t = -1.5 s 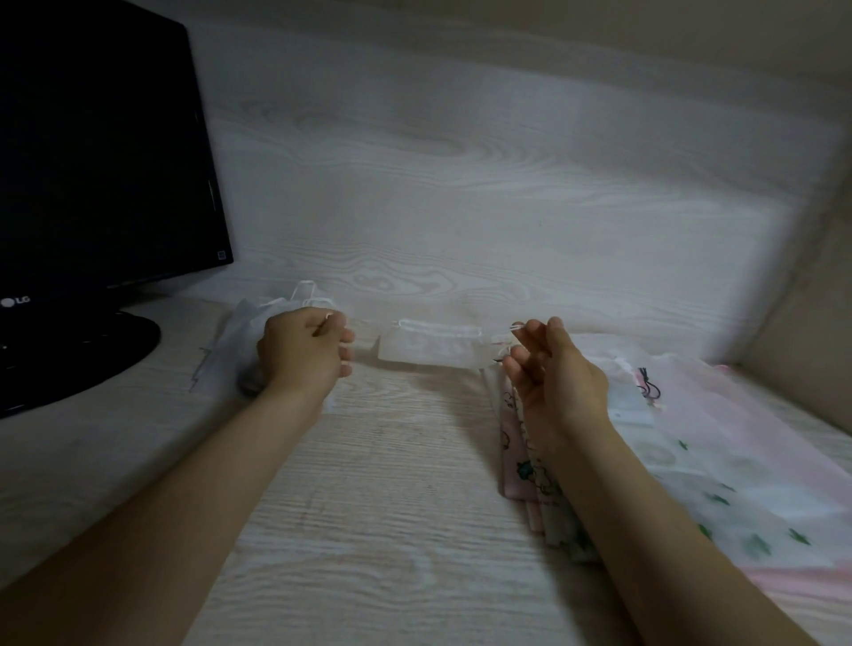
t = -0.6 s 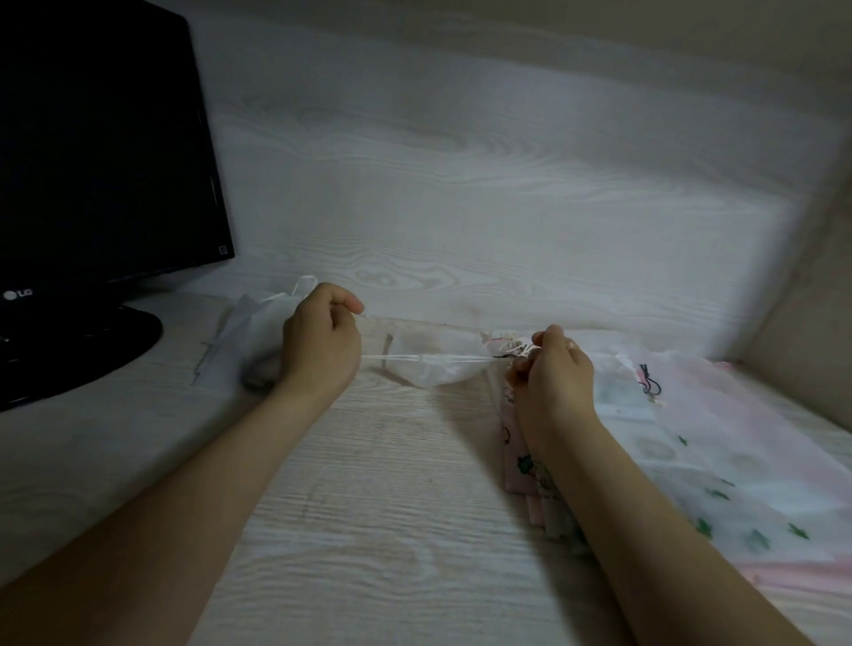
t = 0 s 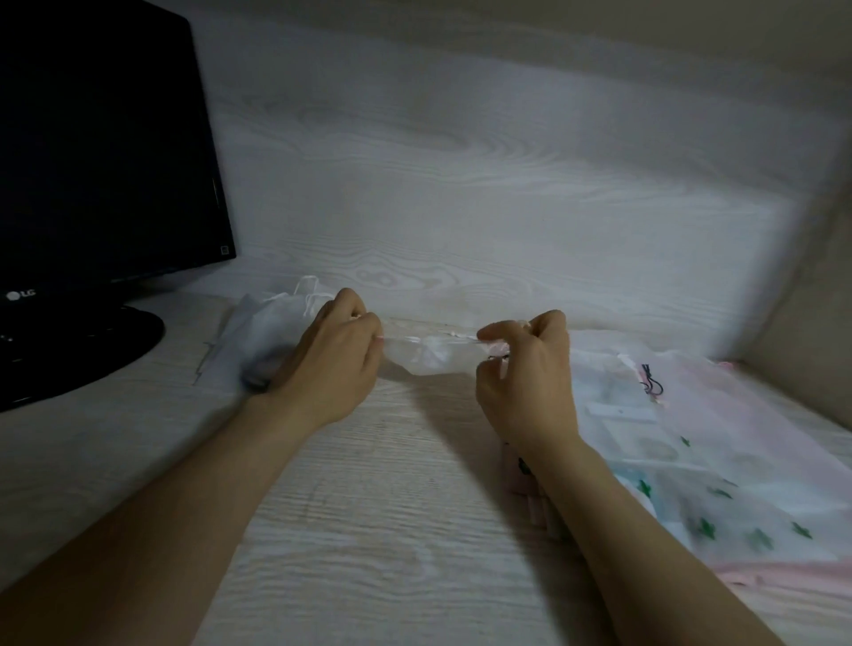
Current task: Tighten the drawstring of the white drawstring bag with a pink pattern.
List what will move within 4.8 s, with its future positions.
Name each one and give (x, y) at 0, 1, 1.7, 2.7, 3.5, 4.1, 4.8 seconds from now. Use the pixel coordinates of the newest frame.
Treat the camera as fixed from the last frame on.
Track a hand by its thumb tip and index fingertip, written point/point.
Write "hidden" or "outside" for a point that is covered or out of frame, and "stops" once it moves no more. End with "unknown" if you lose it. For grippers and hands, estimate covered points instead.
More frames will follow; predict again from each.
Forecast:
white drawstring bag with a pink pattern: (434, 354) (446, 384) (443, 389) (457, 408) (429, 421) (431, 414) (433, 385)
left hand: (366, 342)/(371, 354) (435, 384)/(443, 345) (440, 405)/(441, 318) (452, 385)/(451, 400) (438, 383)/(442, 407) (426, 389)/(434, 378) (413, 364)/(437, 360)
right hand: (497, 364)/(481, 335) (485, 355)/(473, 341) (465, 390)/(450, 385) (494, 351)/(466, 358) (438, 384)/(431, 341) (442, 375)/(431, 365) (446, 362)/(452, 393)

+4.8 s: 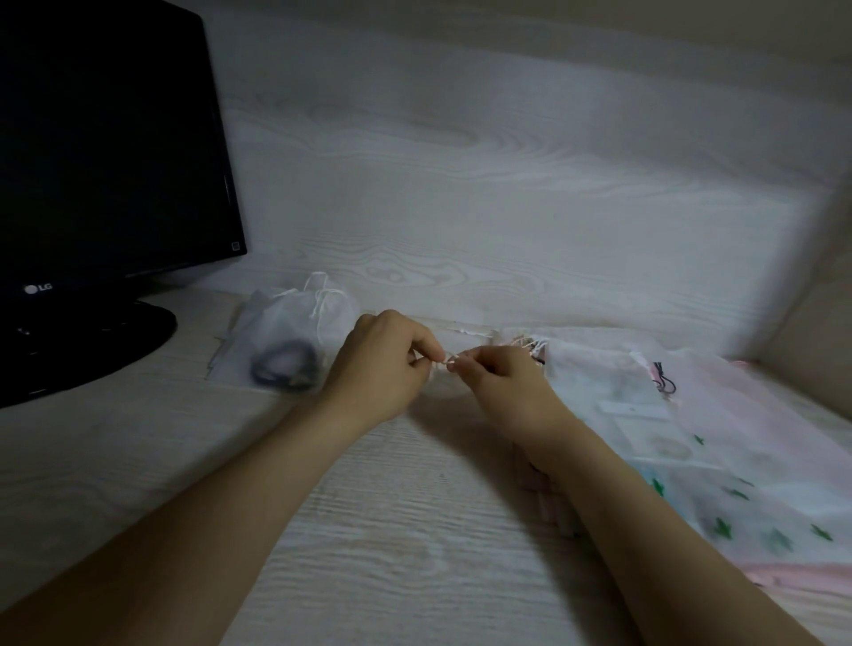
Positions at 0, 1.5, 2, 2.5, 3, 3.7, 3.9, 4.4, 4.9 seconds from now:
white drawstring bag with a pink pattern: (443, 381) (452, 366) (452, 368) (448, 372) (448, 378) (449, 385) (447, 382) (444, 376) (426, 380)
left hand: (423, 360)/(447, 356) (433, 341)/(410, 346) (434, 345)/(430, 347) (414, 309)/(390, 347) (423, 352)/(412, 387) (437, 348)/(428, 385) (437, 344)/(432, 375) (438, 334)/(431, 365) (421, 317)/(418, 341)
right hand: (457, 357)/(462, 389) (485, 342)/(470, 345) (484, 345)/(476, 354) (497, 358)/(478, 361) (475, 360)/(465, 370) (476, 362)/(455, 365) (464, 353)/(461, 372) (463, 348)/(467, 366) (442, 363)/(443, 381)

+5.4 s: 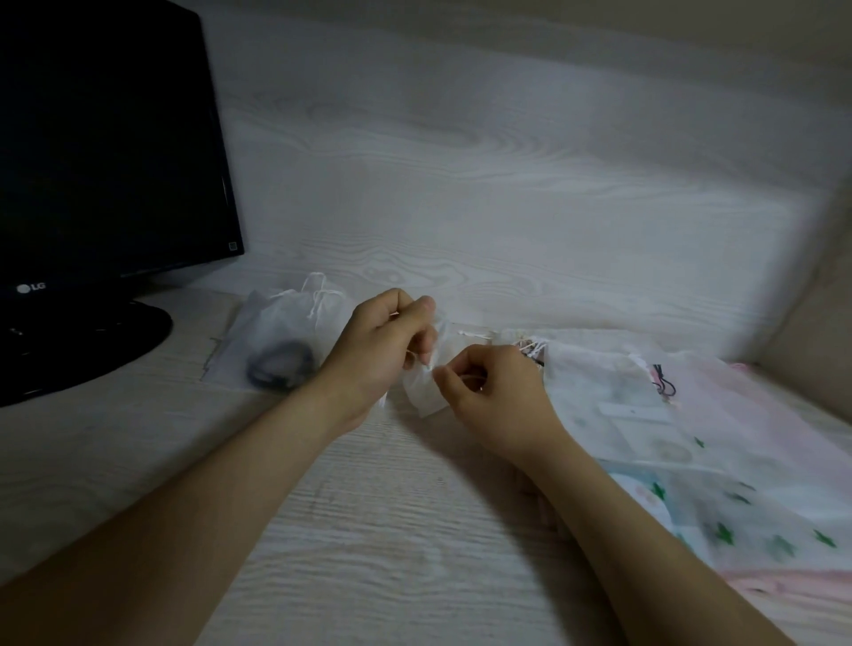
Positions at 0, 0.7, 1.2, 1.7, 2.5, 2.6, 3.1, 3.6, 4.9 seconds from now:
white drawstring bag with a pink pattern: (429, 377) (443, 398) (436, 406) (435, 394) (447, 396) (445, 397) (447, 397) (444, 400) (446, 385)
left hand: (428, 304)/(416, 332) (439, 345)/(440, 364) (446, 360)/(447, 371) (434, 361)/(432, 377) (455, 359)/(455, 375) (448, 353)/(453, 370) (444, 351)/(456, 361) (455, 355)/(462, 364) (453, 362)/(457, 353)
right hand: (440, 367)/(447, 385) (449, 356)/(444, 357) (461, 356)/(460, 357) (460, 357)/(468, 384) (483, 341)/(475, 284) (470, 348)/(457, 318) (465, 354)/(455, 351) (443, 377)/(443, 359) (458, 361)/(458, 375)

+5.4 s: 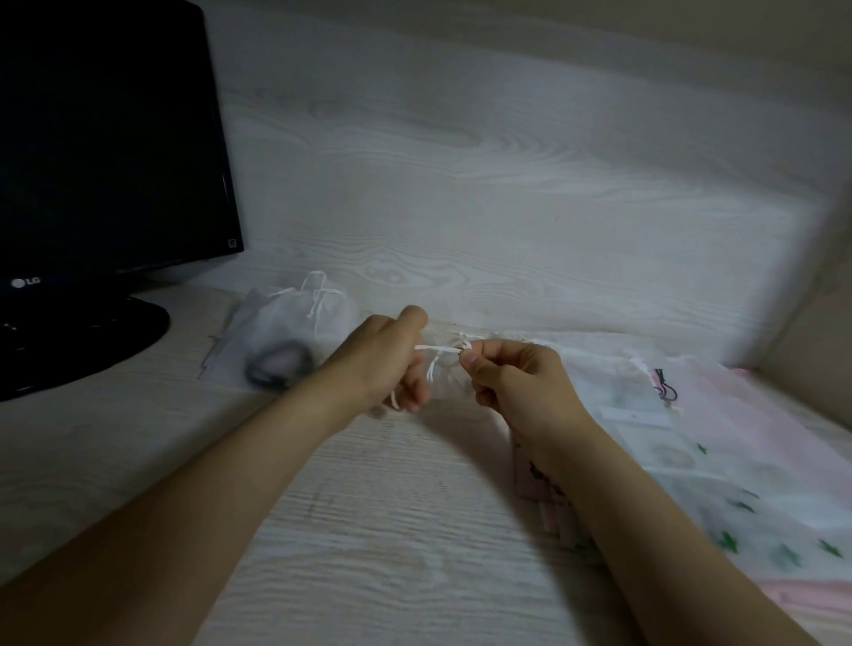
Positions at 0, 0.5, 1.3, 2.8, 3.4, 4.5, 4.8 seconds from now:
white drawstring bag with a pink pattern: (446, 380) (446, 386) (435, 375) (428, 360) (402, 317) (272, 351) (284, 347)
left hand: (429, 324)/(432, 381) (450, 362)/(441, 369) (389, 333)/(395, 354) (402, 355)/(424, 299) (373, 266)/(367, 270) (380, 352)/(373, 320) (466, 418)/(467, 400)
right hand: (466, 355)/(459, 365) (460, 359)/(451, 366) (472, 366)/(463, 373) (480, 330)/(470, 335) (455, 337)/(475, 304) (433, 382)/(414, 362) (530, 380)/(532, 367)

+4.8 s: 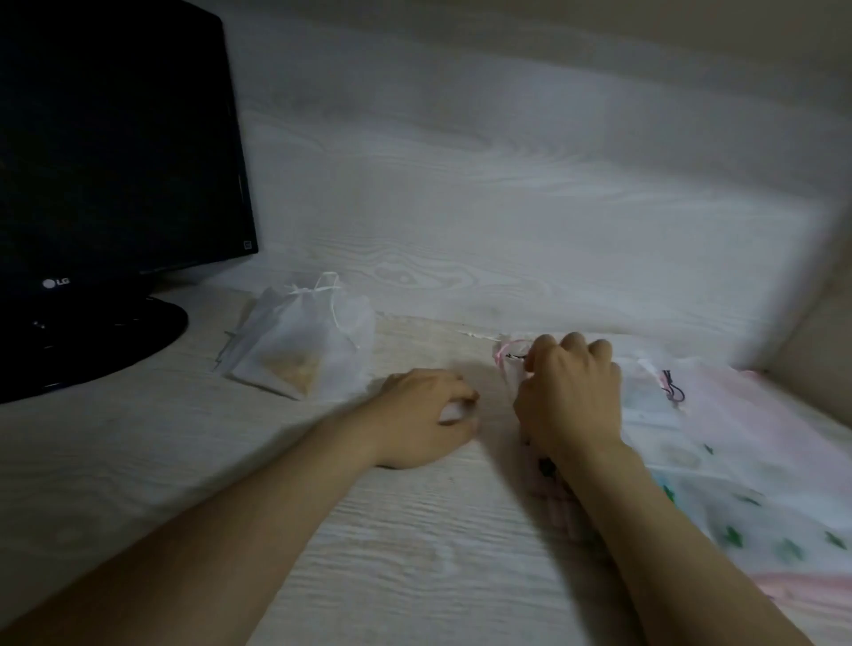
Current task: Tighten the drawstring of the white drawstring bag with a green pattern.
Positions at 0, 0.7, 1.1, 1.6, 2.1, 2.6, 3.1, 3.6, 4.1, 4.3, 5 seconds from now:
white drawstring bag with a green pattern: (636, 417) (518, 357) (463, 343) (461, 355) (465, 376) (456, 363) (446, 350) (446, 348) (451, 339) (455, 342) (449, 339)
left hand: (475, 417)/(476, 399) (459, 394)/(470, 385) (431, 359)/(418, 279) (425, 339)/(408, 352) (449, 424)/(441, 414) (431, 392)/(428, 393) (408, 357)/(401, 346) (411, 342)/(412, 332) (386, 320)/(398, 323) (389, 321)/(407, 326) (381, 292)/(387, 326)
right hand: (538, 379)/(540, 367) (561, 370)/(548, 342) (521, 362)/(485, 330) (514, 368)/(512, 368) (514, 359)/(503, 339) (517, 348)/(507, 369) (508, 367)/(516, 346) (500, 368)/(484, 360) (517, 353)/(510, 341) (510, 349)/(501, 348) (514, 345)/(503, 342)

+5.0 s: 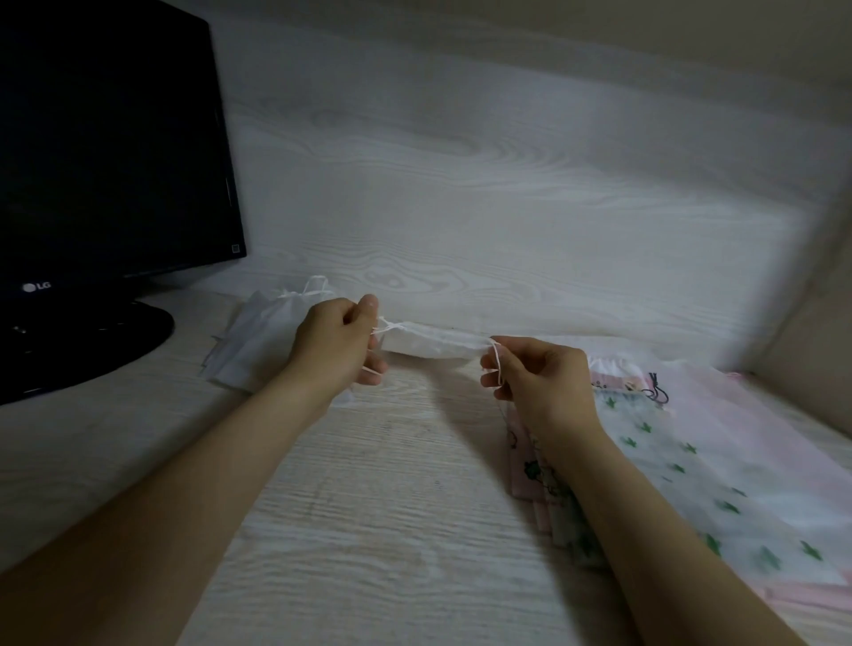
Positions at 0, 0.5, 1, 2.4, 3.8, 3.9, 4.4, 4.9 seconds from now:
white drawstring bag with a green pattern: (435, 342) (430, 341) (426, 344) (423, 358) (436, 362) (437, 363) (440, 357) (435, 384)
left hand: (368, 296)/(375, 330) (372, 291)/(372, 314) (350, 293)/(357, 311) (370, 296)/(360, 300) (405, 337)/(406, 342) (406, 332)/(408, 336) (417, 329)/(419, 307) (427, 356)/(431, 339)
right hand: (501, 348)/(490, 345) (519, 337)/(503, 356) (498, 351)/(490, 353) (505, 348)/(495, 355) (483, 364)/(474, 368) (480, 363)/(468, 368) (481, 366)/(468, 348) (448, 388)/(442, 372)

